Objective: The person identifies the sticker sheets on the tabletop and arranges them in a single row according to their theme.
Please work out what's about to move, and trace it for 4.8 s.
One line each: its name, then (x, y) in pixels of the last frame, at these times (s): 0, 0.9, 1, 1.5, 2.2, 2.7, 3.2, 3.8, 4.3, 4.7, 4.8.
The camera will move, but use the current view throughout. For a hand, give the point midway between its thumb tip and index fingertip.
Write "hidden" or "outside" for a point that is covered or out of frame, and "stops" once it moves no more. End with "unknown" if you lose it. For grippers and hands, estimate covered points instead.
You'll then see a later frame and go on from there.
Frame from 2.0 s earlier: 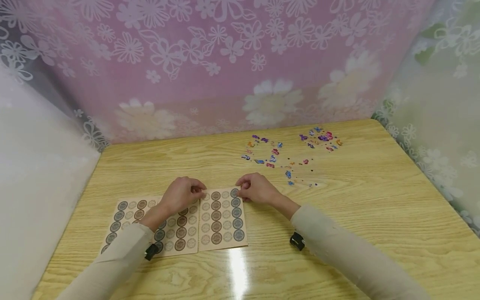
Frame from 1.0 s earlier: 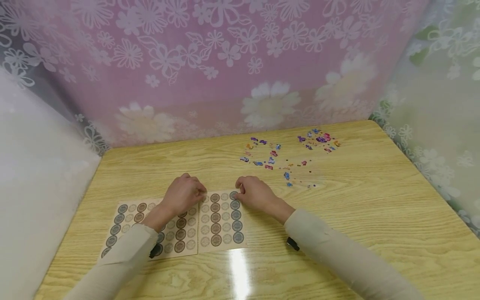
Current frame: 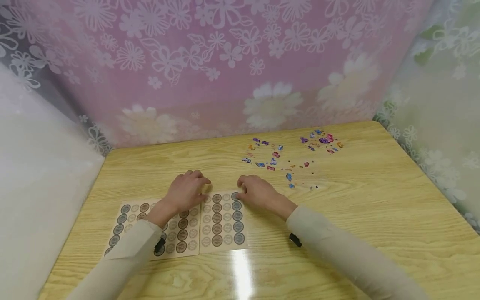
left hand: (214, 190) (232, 164) (235, 161) (248, 155) (251, 143) (259, 140) (260, 142) (260, 142) (262, 137) (257, 139) (256, 141)
right hand: (242, 190) (269, 164) (271, 162) (283, 155) (286, 146) (282, 149) (281, 149) (281, 146) (283, 143) (280, 146) (281, 147)

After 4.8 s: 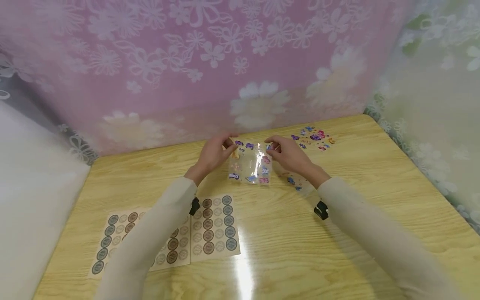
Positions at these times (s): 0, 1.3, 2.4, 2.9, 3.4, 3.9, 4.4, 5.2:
clear sheet with a border of colorful stickers: (250, 163) (261, 215) stops
left hand: (244, 142) (249, 197) (247, 199) (248, 200) (249, 200) (249, 200) (255, 184) (275, 173)
right hand: (270, 147) (277, 193) (276, 196) (277, 195) (276, 196) (275, 205) (280, 191) (305, 169)

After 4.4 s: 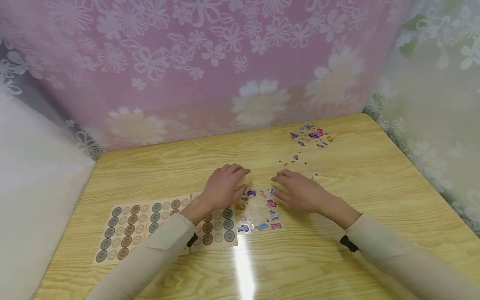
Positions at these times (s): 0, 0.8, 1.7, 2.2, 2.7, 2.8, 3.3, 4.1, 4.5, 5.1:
left hand: (254, 179) (273, 169) (279, 164) (280, 169) (278, 166) (277, 165) (276, 161) (279, 165) (282, 162) (283, 159)
right hand: (278, 186) (302, 165) (302, 154) (297, 154) (297, 155) (297, 155) (302, 157) (302, 159) (299, 155) (307, 152)

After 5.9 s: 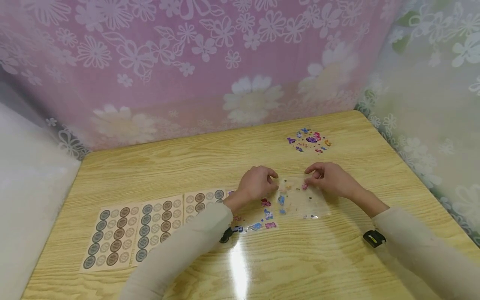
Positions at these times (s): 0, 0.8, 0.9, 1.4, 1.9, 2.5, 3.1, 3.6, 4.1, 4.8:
clear sheet with dense colorful stickers: (309, 141) (309, 141) (309, 141) (309, 141) (309, 141) (309, 141) (309, 141) (309, 141) (306, 137) (278, 151)
left hand: (282, 181) (280, 184) (281, 184) (280, 185) (280, 185) (279, 175) (281, 159) (289, 158) (287, 159) (265, 158)
right hand: (310, 177) (308, 181) (308, 181) (309, 181) (309, 182) (313, 173) (317, 148) (318, 141) (315, 146) (288, 159)

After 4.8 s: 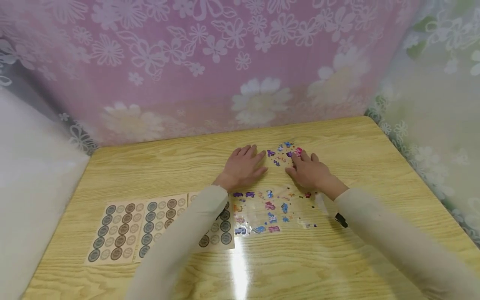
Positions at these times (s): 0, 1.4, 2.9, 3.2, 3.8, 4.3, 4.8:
clear sheet with dense colorful stickers: (287, 156) (275, 160) (275, 160) (276, 160) (277, 163) (279, 157) (300, 159)
left hand: (271, 160) (258, 159) (261, 156) (262, 156) (261, 154) (263, 144) (282, 144)
right hand: (295, 162) (280, 145) (280, 147) (283, 147) (285, 146) (292, 136) (314, 137)

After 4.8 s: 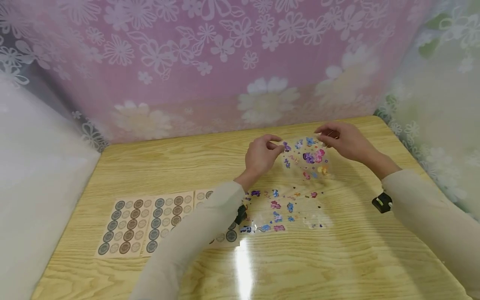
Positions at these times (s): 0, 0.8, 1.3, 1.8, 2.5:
clear sheet with dense colorful stickers: (307, 158) (351, 189) (360, 199) stops
left hand: (288, 144) (329, 172) (338, 181) (336, 185) (336, 178)
right hand: (321, 136) (362, 166) (372, 176) (368, 178) (367, 179)

